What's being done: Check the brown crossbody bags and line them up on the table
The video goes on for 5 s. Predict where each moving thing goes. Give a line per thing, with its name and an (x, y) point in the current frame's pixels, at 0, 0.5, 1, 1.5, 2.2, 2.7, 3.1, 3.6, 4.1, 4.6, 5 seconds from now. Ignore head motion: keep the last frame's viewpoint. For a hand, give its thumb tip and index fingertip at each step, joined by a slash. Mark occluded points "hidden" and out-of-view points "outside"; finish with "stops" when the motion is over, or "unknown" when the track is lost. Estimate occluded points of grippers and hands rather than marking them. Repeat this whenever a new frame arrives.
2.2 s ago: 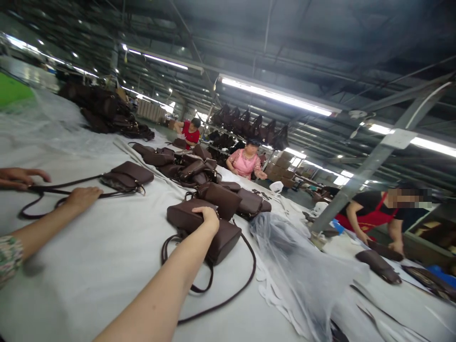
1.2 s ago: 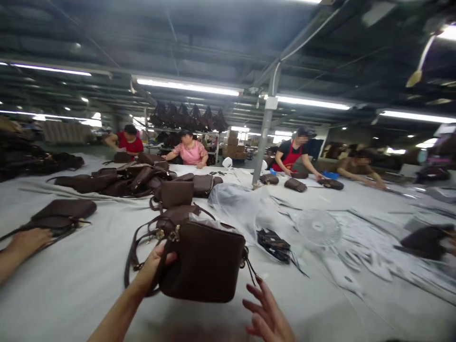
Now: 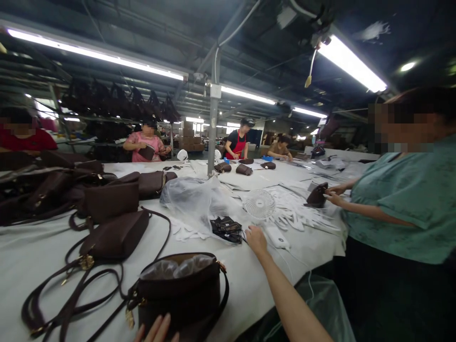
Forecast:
brown crossbody bag: hidden (181, 296) (181, 296) (181, 296) (181, 296) (181, 296) (181, 298) (174, 305) (176, 303) (175, 301) (177, 307)
black hang tag with string: (232, 232) (231, 230) (231, 241) outside outside outside outside outside outside outside outside
right hand: (244, 234)/(241, 233) (249, 212)/(248, 214) (242, 217)/(243, 219) outside outside outside outside outside/(129, 312) outside/(104, 339) outside (126, 295)/(132, 301)

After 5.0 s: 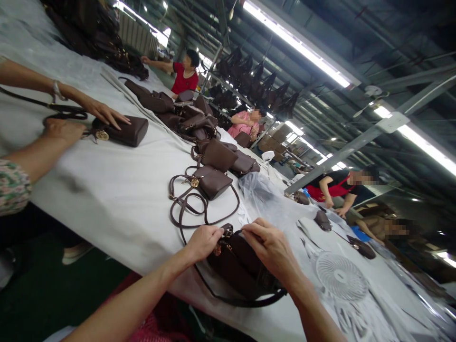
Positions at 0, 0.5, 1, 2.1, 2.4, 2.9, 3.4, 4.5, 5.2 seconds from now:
black hang tag with string: (227, 267) (241, 260) (240, 259) (245, 264) (246, 264) (246, 264) (244, 263) (242, 262) (240, 263)
left hand: (224, 231)/(220, 246) (231, 238)/(235, 230) (233, 235)/(234, 229) (228, 224)/(228, 221) (234, 227)/(228, 223) (232, 227)/(228, 227) (230, 230)/(226, 228) stops
right hand: (245, 232)/(240, 237) (238, 228)/(239, 235) (241, 229)/(238, 236) (231, 224)/(227, 229) stops

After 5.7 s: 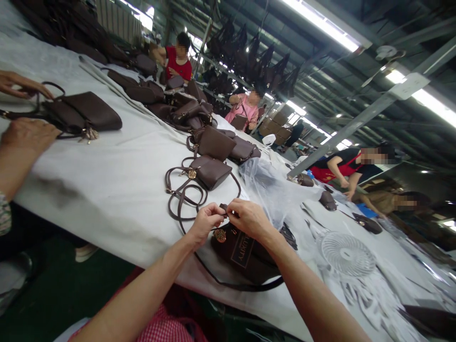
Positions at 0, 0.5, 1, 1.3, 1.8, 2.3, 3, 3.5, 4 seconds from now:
black hang tag with string: (242, 251) (261, 259) (248, 252) (235, 203) (215, 212) (218, 219) (221, 228) (208, 228) (195, 266)
left hand: (224, 221)/(222, 219) (222, 218)/(219, 215) (218, 217)/(214, 214) (218, 214)/(215, 213) (209, 211)/(207, 208) (219, 216)/(214, 217) (209, 228)/(214, 216) (199, 232)/(201, 220) (198, 234)/(210, 224)
right hand: (230, 213)/(228, 217) (249, 242)/(238, 243) (245, 249)/(240, 245) (236, 207)/(233, 211) (227, 213)/(220, 211) (219, 220)/(218, 222) (255, 240)/(250, 214) (257, 237)/(250, 215) (255, 241)/(248, 214)

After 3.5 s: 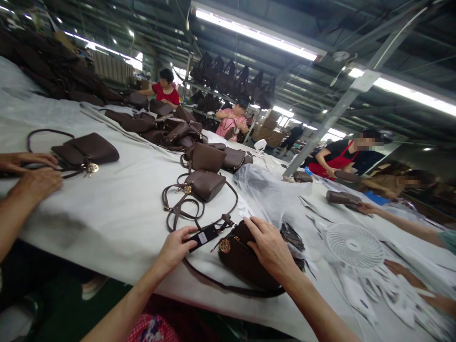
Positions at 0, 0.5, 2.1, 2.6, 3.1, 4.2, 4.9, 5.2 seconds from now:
brown crossbody bag: (253, 256) (246, 249) (268, 253) (263, 252) (276, 276) (242, 247) (235, 244) (239, 251)
black hang tag with string: (203, 237) (190, 272) (195, 247) stops
left hand: (197, 243)/(199, 231) (195, 244)/(206, 233) (237, 178)/(244, 176) (219, 173)/(225, 174) (242, 198)/(236, 202) (238, 208)/(242, 201) (208, 153)/(210, 160) (257, 180)/(252, 176)
right hand: (254, 239)/(243, 219) (252, 243)/(240, 218) (181, 270)/(184, 245) unknown

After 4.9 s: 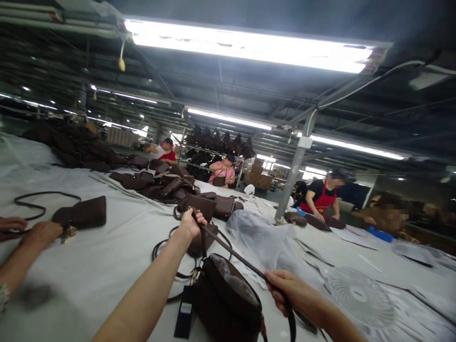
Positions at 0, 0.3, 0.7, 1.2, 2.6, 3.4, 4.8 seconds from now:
left hand: (198, 207)/(199, 213) (236, 228)/(232, 224) (218, 224)/(211, 226) (219, 219)/(218, 227) (241, 256)/(236, 250) (228, 248)/(218, 247) unknown
right hand: (262, 271)/(270, 290) (244, 235)/(250, 250) (251, 234)/(256, 245) unknown

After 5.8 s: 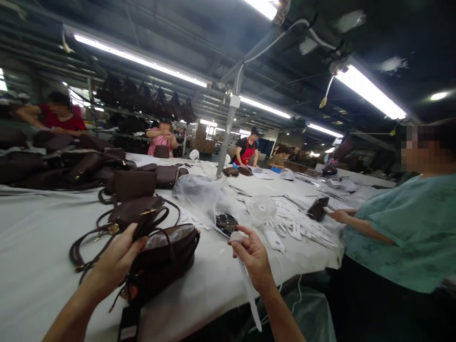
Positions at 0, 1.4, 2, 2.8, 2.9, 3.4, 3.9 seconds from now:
white paper strip: (247, 277) hidden (175, 247) (175, 235) (179, 234) (176, 220) (184, 228)
left hand: (147, 236)/(145, 235) (170, 231)/(178, 226) (177, 234)/(172, 201) (177, 217)/(184, 222) (177, 218)/(185, 222) (175, 221)/(181, 219) (178, 228)/(183, 220)

